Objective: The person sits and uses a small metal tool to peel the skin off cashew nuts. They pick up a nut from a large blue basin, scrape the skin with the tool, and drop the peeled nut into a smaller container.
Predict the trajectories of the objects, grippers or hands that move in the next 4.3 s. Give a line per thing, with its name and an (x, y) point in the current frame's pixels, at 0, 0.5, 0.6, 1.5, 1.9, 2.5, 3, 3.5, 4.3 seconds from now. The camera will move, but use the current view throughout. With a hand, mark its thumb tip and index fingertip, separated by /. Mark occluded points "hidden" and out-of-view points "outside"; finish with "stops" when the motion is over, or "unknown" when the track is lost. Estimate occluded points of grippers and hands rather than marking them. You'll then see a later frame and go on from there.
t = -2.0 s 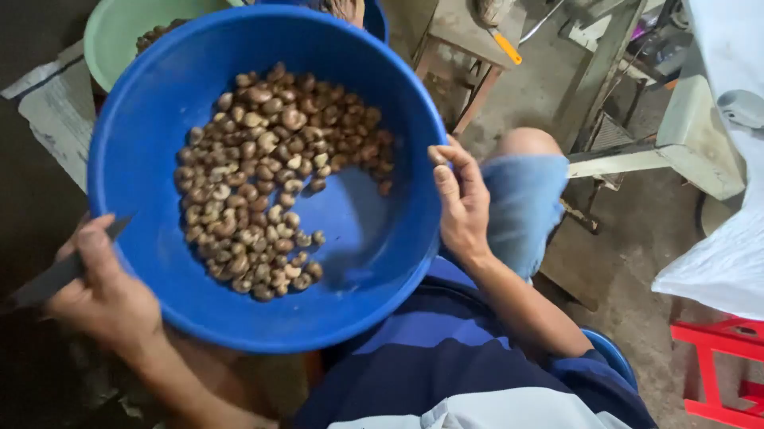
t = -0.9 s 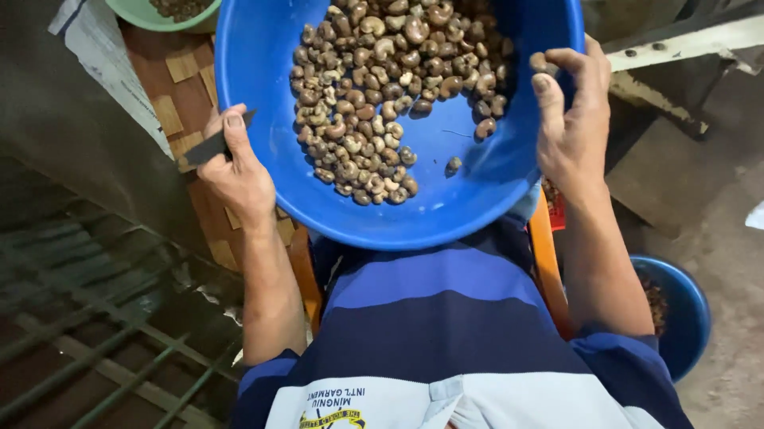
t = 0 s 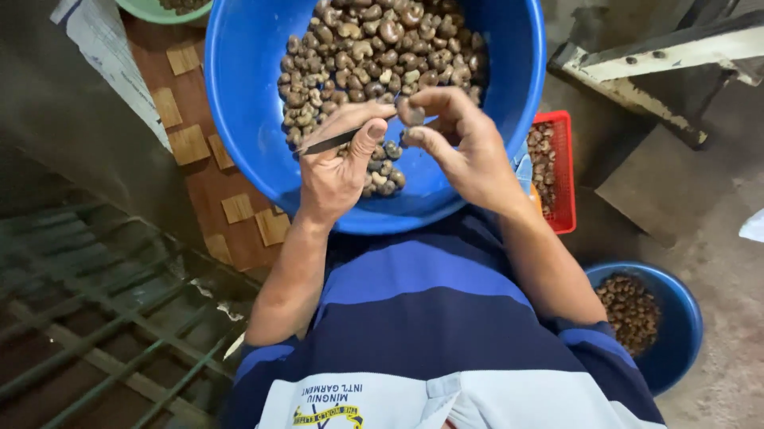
small metal peeling knife: (344, 137) (347, 157) (355, 165) (358, 170) (358, 171) (337, 156) (332, 177) (241, 182) (289, 167)
cashew nut: (411, 113) (412, 133) (415, 132) (406, 129) (414, 147) hidden hidden hidden hidden
left hand: (376, 121)/(390, 105) (391, 146)/(400, 125) (398, 155)/(409, 133) (395, 164)/(406, 136) (395, 161)/(402, 145) (378, 136)/(384, 124) (372, 154)/(384, 135) (264, 152)/(284, 142) (326, 156)/(345, 139)
right hand: (411, 129)/(411, 98) (410, 150)/(418, 123) (412, 149)/(420, 120) (413, 151)/(401, 131) (422, 147)/(411, 152) (545, 155)/(549, 169) (504, 63)/(488, 56) (408, 149)/(408, 144) (391, 128)/(390, 103)

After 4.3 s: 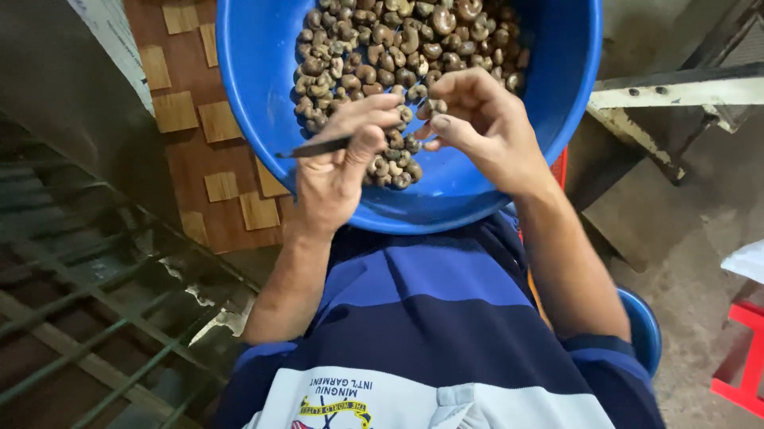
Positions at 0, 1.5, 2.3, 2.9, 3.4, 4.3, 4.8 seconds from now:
small metal peeling knife: (332, 145) (368, 176) (374, 180) (373, 180) (351, 164) (332, 157) (327, 166)
cashew nut: (431, 107) (430, 158) (439, 160) (437, 161) hidden hidden hidden
left hand: (377, 138)/(395, 123) (418, 167)/(423, 156) (420, 177)/(425, 159) (420, 178)/(424, 163) (389, 155)/(402, 137) (362, 150)/(377, 123) (359, 156)/(375, 135)
right hand: (435, 120)/(436, 94) (426, 166)/(429, 140) (433, 172)/(437, 141) (428, 173)/(433, 140) (612, 124)/(627, 132) (432, 106)/(433, 89) (427, 122)/(430, 101)

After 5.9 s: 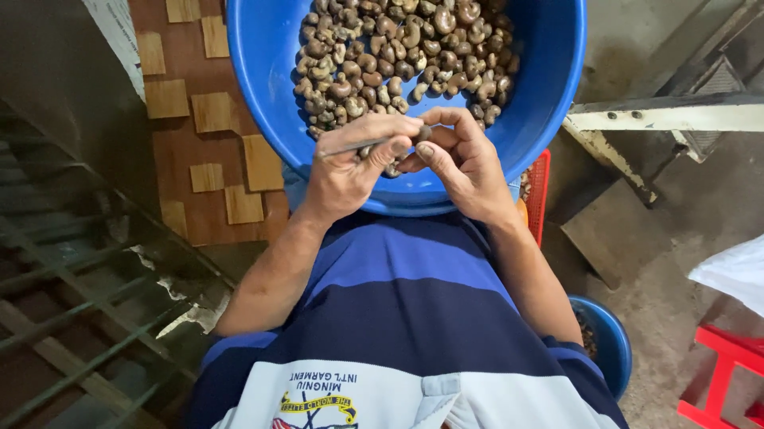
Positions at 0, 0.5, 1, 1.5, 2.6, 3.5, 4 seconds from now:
small metal peeling knife: (364, 144) (356, 145) (358, 143) (361, 156) (365, 159) (368, 154) (364, 161)
right hand: (420, 148)/(415, 120) (420, 148)/(420, 123) (427, 148)/(438, 125) (423, 151)/(442, 128) (419, 150)/(426, 135) (414, 147)/(426, 122) (417, 153)/(430, 131)

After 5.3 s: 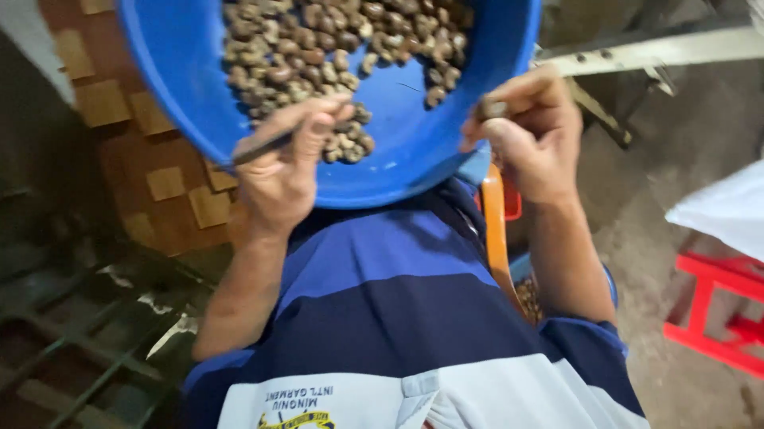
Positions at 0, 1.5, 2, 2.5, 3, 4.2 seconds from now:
small metal peeling knife: (286, 136) (243, 138) (242, 149) (278, 163) (289, 161) (282, 158)
cashew nut: hidden hidden (362, 84) (364, 123) stops
left hand: (327, 122)/(338, 106) (278, 120)/(300, 99) (283, 120)/(286, 89) (312, 139)/(335, 119) (331, 145)/(345, 122) (319, 144)/(335, 123)
right hand: (485, 125)/(499, 105) (384, 70)/(359, 55) (362, 92)/(361, 67) (362, 138)/(368, 116) (360, 138)/(371, 113) (362, 137)/(362, 102)

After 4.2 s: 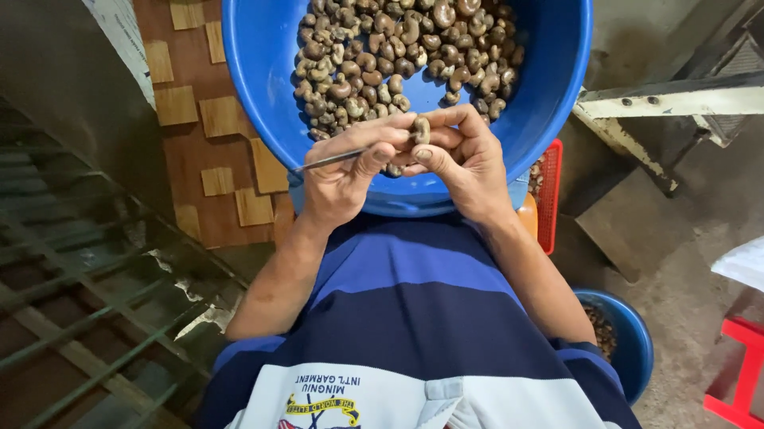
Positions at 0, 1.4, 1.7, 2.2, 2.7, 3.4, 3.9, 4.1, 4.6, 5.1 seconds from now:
small metal peeling knife: (349, 155) (356, 168) (354, 168) (358, 164) (372, 164) (359, 162) (359, 162) (355, 162) (359, 161) (337, 144)
cashew nut: (420, 130) (423, 134) (424, 137) (420, 138) (426, 139) (428, 131) (424, 140) (424, 142) (422, 145) (614, 116)
left hand: (382, 146)/(398, 130) (400, 152)/(409, 138) (396, 153)/(409, 135) (405, 153)/(417, 136) (413, 158)/(425, 141) (404, 156)/(418, 144) (405, 154)/(416, 140) (403, 152)/(418, 139) (402, 148)/(416, 136) (380, 135)/(397, 123)
right hand: (417, 148)/(420, 117) (413, 153)/(422, 123) (412, 154)/(425, 128) (410, 151)/(423, 124) (418, 149)/(426, 127) (421, 148)/(435, 115) (411, 154)/(426, 119) (411, 154)/(424, 122) (413, 153)/(424, 122) (607, 119)/(627, 108)

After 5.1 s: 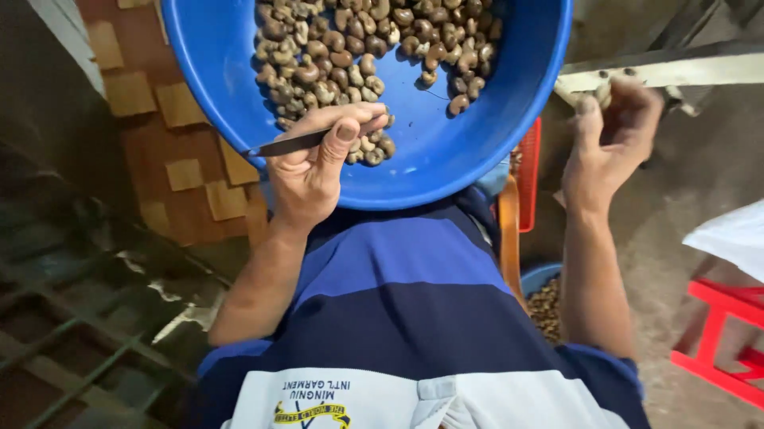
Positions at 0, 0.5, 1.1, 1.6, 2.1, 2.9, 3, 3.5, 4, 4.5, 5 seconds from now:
small metal peeling knife: (304, 141) (300, 143) (308, 143) (300, 161) (320, 160) (328, 171) (326, 161) (307, 161) (312, 172) (319, 163) (295, 162)
cashew nut: hidden hidden hidden (410, 94) (390, 126) (395, 134) (393, 139) (383, 141) (386, 134) (391, 140) (380, 141)
left hand: (352, 130)/(371, 114) (345, 129)/(363, 110) (345, 140)/(363, 114) (338, 146)/(354, 122) (358, 149)/(372, 124) (381, 163)/(390, 140) (377, 157)/(384, 132) (355, 144)/(367, 120) (360, 166)/(381, 142) (364, 163)/(381, 142) (339, 147)/(361, 129)
right hand: (593, 98)/(613, 86) (589, 97)/(607, 74) (454, 70)/(433, 43) (420, 102)/(408, 78) (398, 150)/(400, 101) (403, 148)/(398, 104) (399, 150)/(392, 109) (395, 157)/(385, 114) (392, 153)/(401, 91) (392, 157)/(405, 95) (386, 160)/(390, 109)

